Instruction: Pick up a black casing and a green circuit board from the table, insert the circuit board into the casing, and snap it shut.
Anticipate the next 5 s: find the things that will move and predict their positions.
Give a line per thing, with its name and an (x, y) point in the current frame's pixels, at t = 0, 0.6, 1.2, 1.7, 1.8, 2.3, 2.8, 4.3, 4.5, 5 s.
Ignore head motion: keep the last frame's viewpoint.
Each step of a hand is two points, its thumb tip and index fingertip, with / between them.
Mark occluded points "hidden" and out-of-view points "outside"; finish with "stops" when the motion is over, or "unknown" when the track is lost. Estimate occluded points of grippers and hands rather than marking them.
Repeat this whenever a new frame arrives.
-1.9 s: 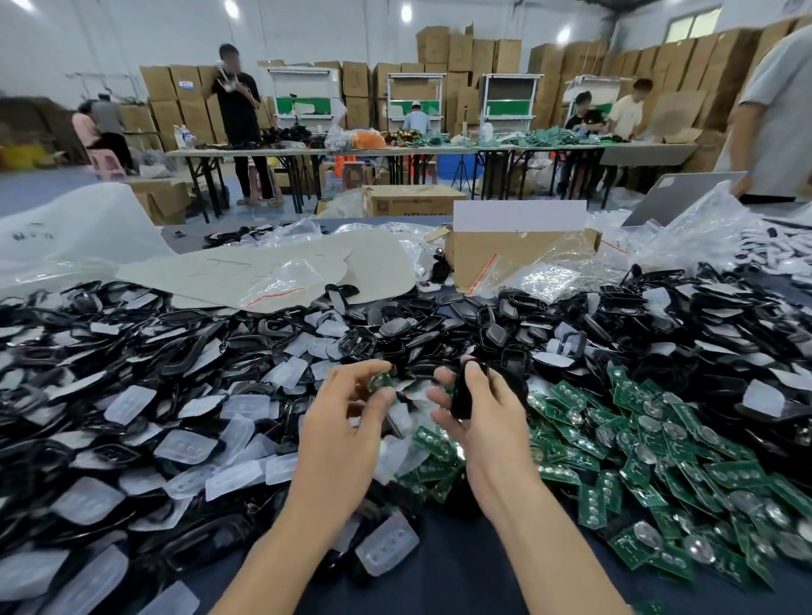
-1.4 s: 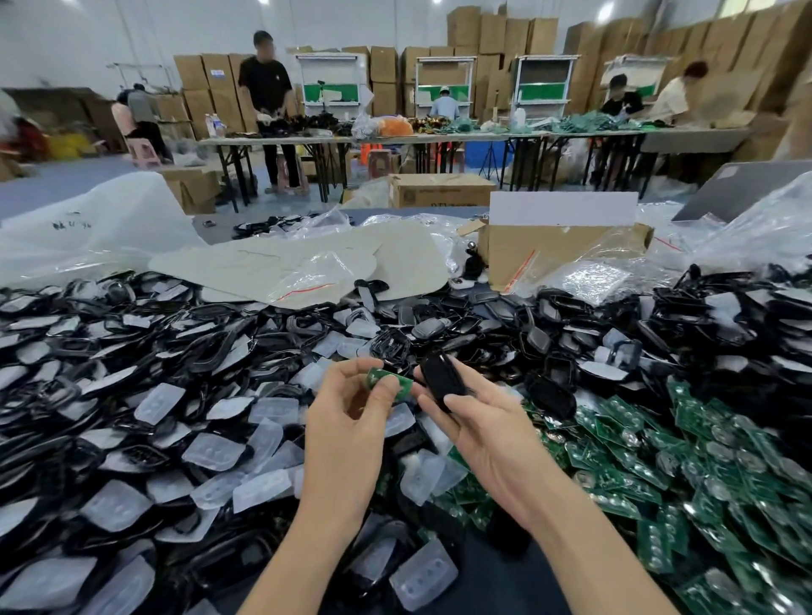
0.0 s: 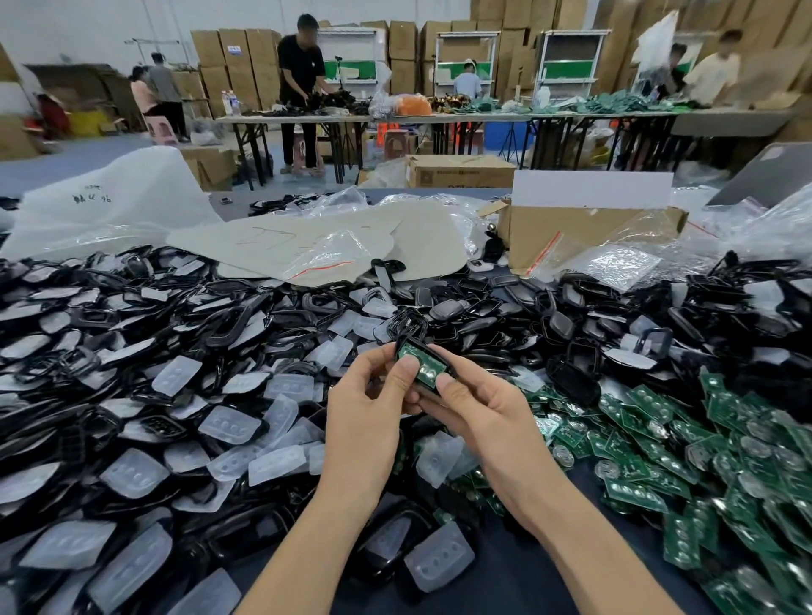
green circuit board: (422, 365) (419, 375) (420, 369) (421, 367) (421, 367) (424, 372) (431, 367) (439, 375) (428, 391) (388, 609)
black casing half: (421, 364) (419, 371) (426, 367) (423, 369) (423, 370) (420, 372) (429, 366) (436, 375) (425, 394) outside
left hand: (408, 359)/(411, 349) (411, 370)/(406, 357) (410, 367)/(407, 361) (411, 369)/(410, 365) (411, 369)/(411, 364) (412, 358)/(403, 364) (412, 355)/(420, 365) (422, 363)/(435, 359) (412, 382)/(424, 377) outside/(378, 586)
right hand: (435, 379)/(424, 344) (428, 385)/(416, 345) (434, 379)/(426, 341) (428, 383)/(422, 346) (426, 383)/(422, 347) (424, 392)/(420, 353) (432, 381)/(420, 355) (445, 376)/(424, 351) (435, 389)/(417, 365) (387, 407)/(361, 380)

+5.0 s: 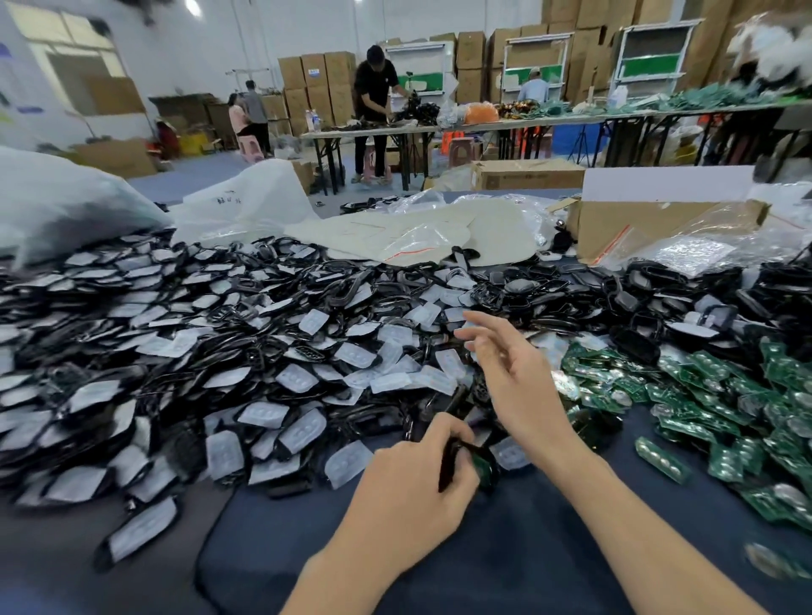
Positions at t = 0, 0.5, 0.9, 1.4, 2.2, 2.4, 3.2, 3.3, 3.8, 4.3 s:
green circuit board: (480, 467) (474, 483) hidden hidden hidden hidden hidden (451, 470) stops
black casing half: (471, 465) (468, 486) hidden hidden hidden hidden hidden hidden hidden hidden
black casing half with gray button pad: hidden hidden hidden hidden hidden hidden (365, 277) (411, 287) (495, 312) (491, 313)
left hand: (474, 462)/(476, 444) (457, 473)/(452, 468) (228, 316)/(241, 321) (125, 289)/(128, 295) (146, 300)/(156, 281) (144, 302)/(155, 288) (364, 273)/(366, 280) (407, 284)/(407, 295) (486, 305)/(503, 297) (472, 308)/(494, 289)
right hand: (479, 336)/(462, 312) (387, 313)/(363, 285) (278, 269)/(259, 246) (230, 232)/(221, 218) (265, 246)/(253, 233) (279, 249)/(265, 236) (378, 264)/(370, 258) (415, 280)/(402, 278) (504, 310)/(487, 301) (501, 310)/(484, 305)

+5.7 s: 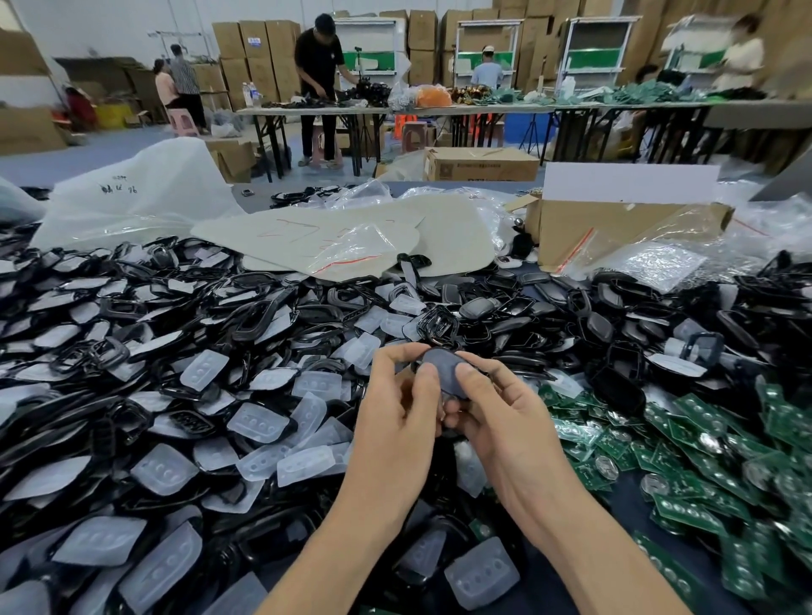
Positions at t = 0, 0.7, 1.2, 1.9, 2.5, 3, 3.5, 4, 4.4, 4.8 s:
black casing half with gray button pad: (445, 373) (460, 392) (469, 370) (469, 369) (474, 379) (457, 381) (455, 379) (451, 385) (436, 380) (456, 386)
left hand: (429, 364)/(436, 352) (449, 378)/(463, 365) (460, 388)/(464, 338) (462, 379)/(462, 363) (457, 387)/(471, 373) (454, 372)/(462, 364) (439, 368)/(457, 367) (438, 374)/(459, 374) (462, 376)/(456, 349) (446, 376)/(467, 362)
right hand: (454, 373)/(445, 359) (452, 372)/(449, 375) (470, 356)/(466, 358) (478, 356)/(476, 358) (458, 374)/(454, 368) (456, 372)/(446, 373) (464, 369)/(448, 364) (457, 375)/(443, 372) (452, 376)/(438, 374) (461, 373)/(448, 371)

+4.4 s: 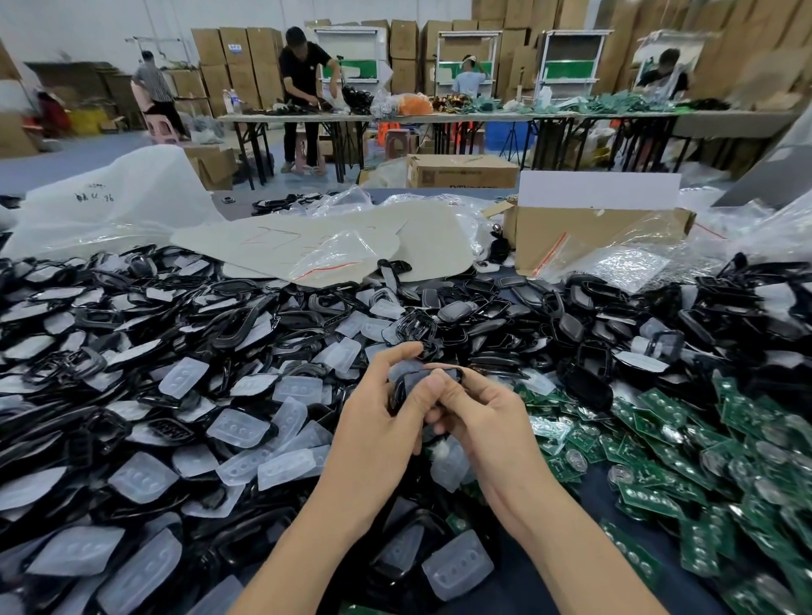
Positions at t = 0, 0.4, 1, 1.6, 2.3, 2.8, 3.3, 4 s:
green circuit board: outside outside outside outside outside outside outside (448, 363)
black casing half: hidden hidden hidden hidden outside outside outside (445, 369)
black casing half with gray button pad: (412, 380) (432, 387) (424, 376) (418, 372) (422, 378) (371, 367) (355, 365) (380, 367)
left hand: (437, 376)/(431, 350) (422, 377)/(443, 363) (410, 372)/(437, 358) (409, 370)/(423, 362) (418, 378)/(424, 369) (376, 363)/(371, 356) (357, 360)/(352, 355) (386, 365)/(383, 356)
right hand: (428, 377)/(414, 375) (438, 373)/(424, 372) (433, 368)/(417, 372) (442, 366)/(421, 377) (443, 372)/(434, 350) (426, 387)/(406, 388) outside/(358, 600) (433, 354)/(421, 353)

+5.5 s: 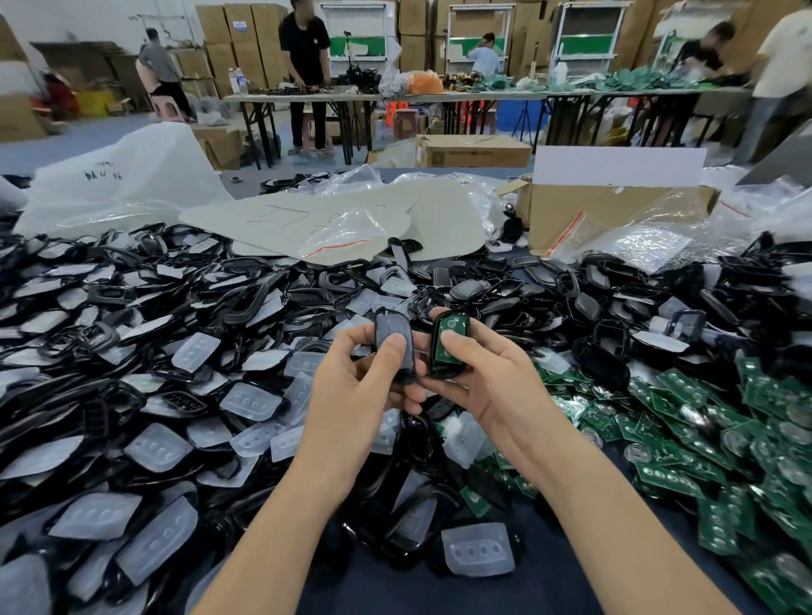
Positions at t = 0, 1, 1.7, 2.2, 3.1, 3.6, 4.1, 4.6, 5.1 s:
green circuit board: (450, 340) (454, 345) (437, 365) (436, 367) hidden hidden hidden hidden hidden
black casing half: (448, 345) (454, 347) (439, 362) (437, 366) (451, 346) (458, 344) (450, 348) (435, 358) (436, 351)
black casing half with gray button pad: (395, 345) (371, 342) (407, 344) (406, 348) (444, 346) (451, 343) (443, 347) (430, 356) (431, 348)
left hand: (398, 337)/(400, 333) (383, 339)/(389, 341) (412, 354)/(404, 328) (412, 358)/(405, 332) (426, 370)/(447, 325) (433, 376)/(437, 358) (437, 372)/(443, 350) (438, 369)/(432, 357) (436, 358)/(436, 353)
right hand: (440, 334)/(424, 325) (449, 329)/(432, 322) (429, 361)/(422, 327) (426, 360)/(421, 321) (431, 345)/(425, 334) (444, 331)/(430, 327) (443, 328)/(420, 344) (453, 331)/(429, 344) (446, 320)/(431, 332)

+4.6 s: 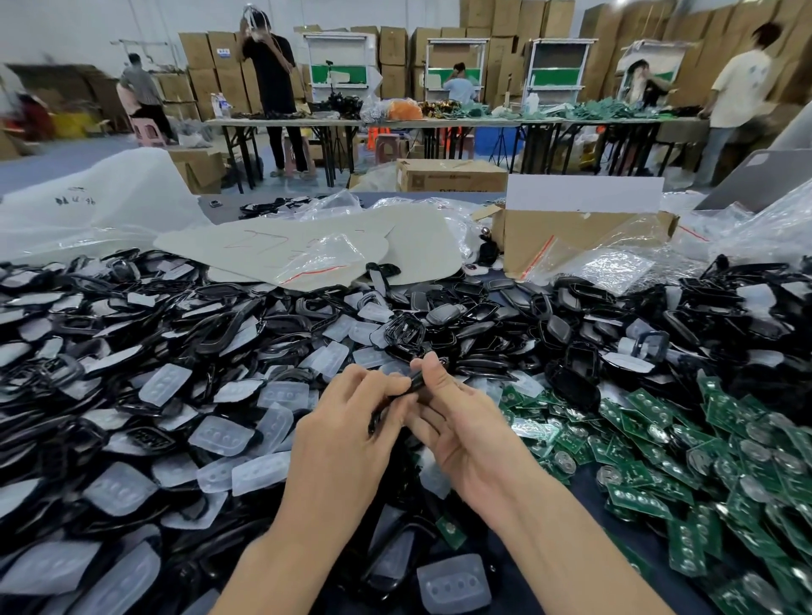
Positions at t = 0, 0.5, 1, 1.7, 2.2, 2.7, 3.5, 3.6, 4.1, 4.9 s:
black casing half: (409, 387) (409, 380) (419, 369) (405, 380) (413, 369) (398, 375) (400, 384) (400, 383) (403, 383) (401, 370)
black casing half with gray button pad: (403, 384) (404, 377) (418, 362) (404, 374) (413, 363) (398, 369) (398, 379) (399, 378) (402, 378) (399, 364)
left hand: (411, 397)/(406, 386) (409, 387)/(409, 382) (382, 366)/(409, 383) (365, 379)/(376, 375) (409, 370)/(406, 353) (392, 367)/(397, 359) (402, 386)/(396, 370) (402, 386)/(396, 371) (402, 385)/(402, 362) (386, 365)/(395, 348)
right hand: (425, 359)/(403, 372) (418, 349)/(405, 361) (409, 366)/(401, 328) (400, 376)/(397, 363) (426, 364)/(417, 348) (420, 359)/(399, 343) (413, 368)/(398, 373) (411, 369)/(400, 373) (416, 372)/(407, 367) (419, 359)/(407, 348)

